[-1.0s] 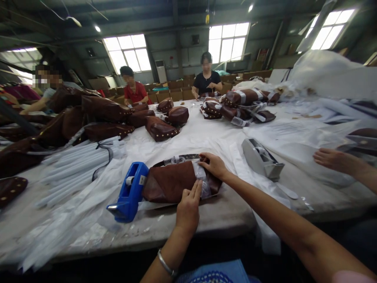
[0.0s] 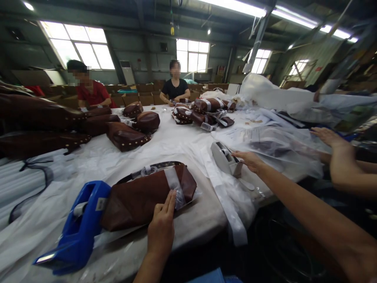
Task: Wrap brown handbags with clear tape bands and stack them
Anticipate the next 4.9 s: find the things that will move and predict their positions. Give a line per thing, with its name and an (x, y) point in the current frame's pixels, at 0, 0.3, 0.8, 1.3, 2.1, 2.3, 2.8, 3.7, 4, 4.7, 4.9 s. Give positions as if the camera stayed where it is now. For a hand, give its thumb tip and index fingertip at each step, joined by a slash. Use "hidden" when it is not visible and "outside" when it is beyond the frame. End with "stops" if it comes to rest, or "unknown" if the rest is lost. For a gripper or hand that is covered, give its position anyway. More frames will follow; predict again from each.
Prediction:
brown leather handbag: (147, 198) (147, 198) (147, 199) (148, 196) (150, 197) (151, 196) (151, 195) (152, 196) (153, 195) (150, 187) (149, 187)
left hand: (166, 216)/(174, 191) (166, 216)/(174, 191) (166, 215)/(174, 191) (165, 217)/(173, 192) (168, 213)/(174, 193) (169, 212)/(174, 193) (167, 212)/(174, 192) (125, 232)/(139, 210) (126, 232)/(139, 211) (140, 215)/(145, 202) (141, 216)/(145, 202)
right hand: (230, 154)/(232, 155) (246, 158)/(244, 159) (246, 173)/(246, 174) (217, 189)/(212, 189) (168, 177)/(170, 176) (169, 178)/(169, 174) (163, 157)/(164, 157) (169, 186)/(169, 185) (167, 217)/(165, 221) (206, 202)/(199, 192) (217, 194)/(213, 181)

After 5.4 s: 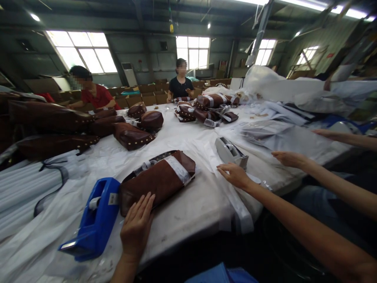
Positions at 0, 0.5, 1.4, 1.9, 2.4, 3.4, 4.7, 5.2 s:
brown leather handbag: (157, 182) (155, 177) (144, 159) (142, 156) (175, 182) (172, 185) stops
translucent white wrapping strip: (227, 185) (200, 203) (162, 191) (151, 183) (152, 175) (153, 161) (148, 164) (151, 162)
left hand: (151, 209)/(153, 195) (149, 203)/(149, 190) (136, 187)/(127, 176) (131, 182)/(122, 172) (164, 209)/(171, 202) stops
right hand: (219, 169)/(216, 171) (201, 204)/(195, 204) (163, 205)/(162, 187) (153, 197)/(152, 185) (166, 168)/(159, 170) (153, 164)/(151, 165) (152, 171)/(148, 175) (152, 168)/(151, 167)

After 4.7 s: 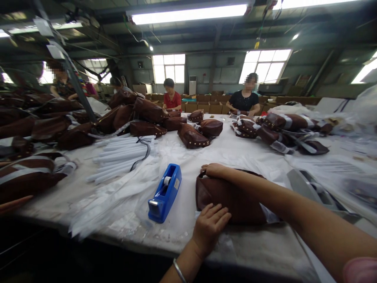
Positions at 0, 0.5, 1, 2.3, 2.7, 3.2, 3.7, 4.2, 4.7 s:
brown leather handbag: (234, 199) (238, 199) (238, 199) (245, 200) stops
translucent white wrapping strip: (206, 167) (213, 166) (218, 163) (224, 200) (224, 204) (229, 227) (228, 219) (231, 224) (226, 208)
left hand: (226, 219)/(232, 215) (226, 219)/(232, 215) (227, 219)/(233, 215) (228, 230)/(229, 218) (220, 228)/(234, 219) (221, 229)/(234, 218) (225, 230)/(233, 217) (222, 233)/(233, 225) (223, 241)/(230, 229)
right hand: (209, 175)/(203, 177) (213, 172)/(211, 170) (219, 165)/(219, 164) (241, 227)/(224, 220) (252, 267)/(240, 253) (251, 282)/(237, 273) outside outside (247, 216)/(236, 214)

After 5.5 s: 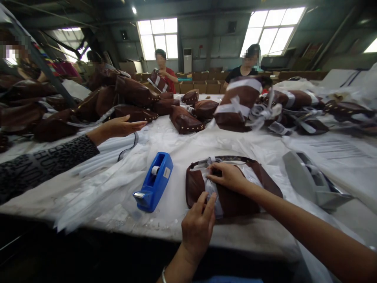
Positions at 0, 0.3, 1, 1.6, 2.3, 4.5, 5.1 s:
left hand: (208, 208)/(214, 194) (207, 206)/(211, 188) (205, 201)/(212, 186) (203, 201)/(212, 186) (209, 201)/(212, 184) (205, 202)/(206, 182) (204, 203)/(204, 184)
right hand: (208, 176)/(210, 172) (210, 168)/(209, 165) (326, 175)/(321, 182) outside/(365, 215) outside unknown

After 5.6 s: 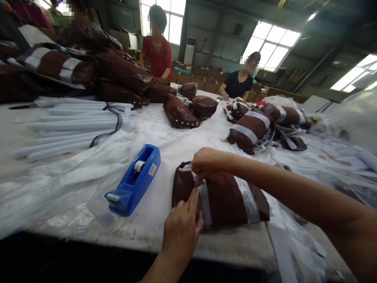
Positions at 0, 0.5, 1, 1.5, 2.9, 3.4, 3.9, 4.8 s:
brown leather handbag: (220, 199) (217, 195) (207, 192) (205, 190) (285, 103) stops
brown studded handbag: (180, 112) (180, 112) (180, 112) (180, 112) (180, 112) (177, 115) (175, 116) (187, 143)
brown zippered handbag: (204, 107) (204, 107) (204, 107) (204, 107) (204, 107) (204, 107) (204, 107) (210, 115)
left hand: (193, 210)/(197, 190) (193, 212)/(198, 192) (198, 210)/(204, 205) (207, 208)/(206, 186) unknown
right hand: (197, 183)/(200, 173) (197, 161)/(194, 156) (228, 184)/(224, 171) (251, 188)/(257, 180) (258, 127)/(252, 128) unknown

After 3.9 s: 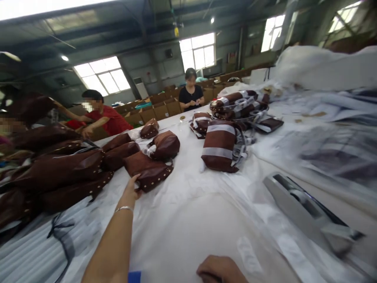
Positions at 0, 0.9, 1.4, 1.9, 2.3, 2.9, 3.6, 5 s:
brown studded handbag: (148, 171) (166, 210) (208, 272) outside outside outside outside outside
brown zippered handbag: (166, 145) (171, 169) (169, 176) stops
left hand: (142, 175)/(144, 179) (157, 279)/(160, 271) outside outside outside outside outside outside
right hand: (205, 279)/(200, 282) outside/(208, 240) (267, 275)/(247, 282) unknown

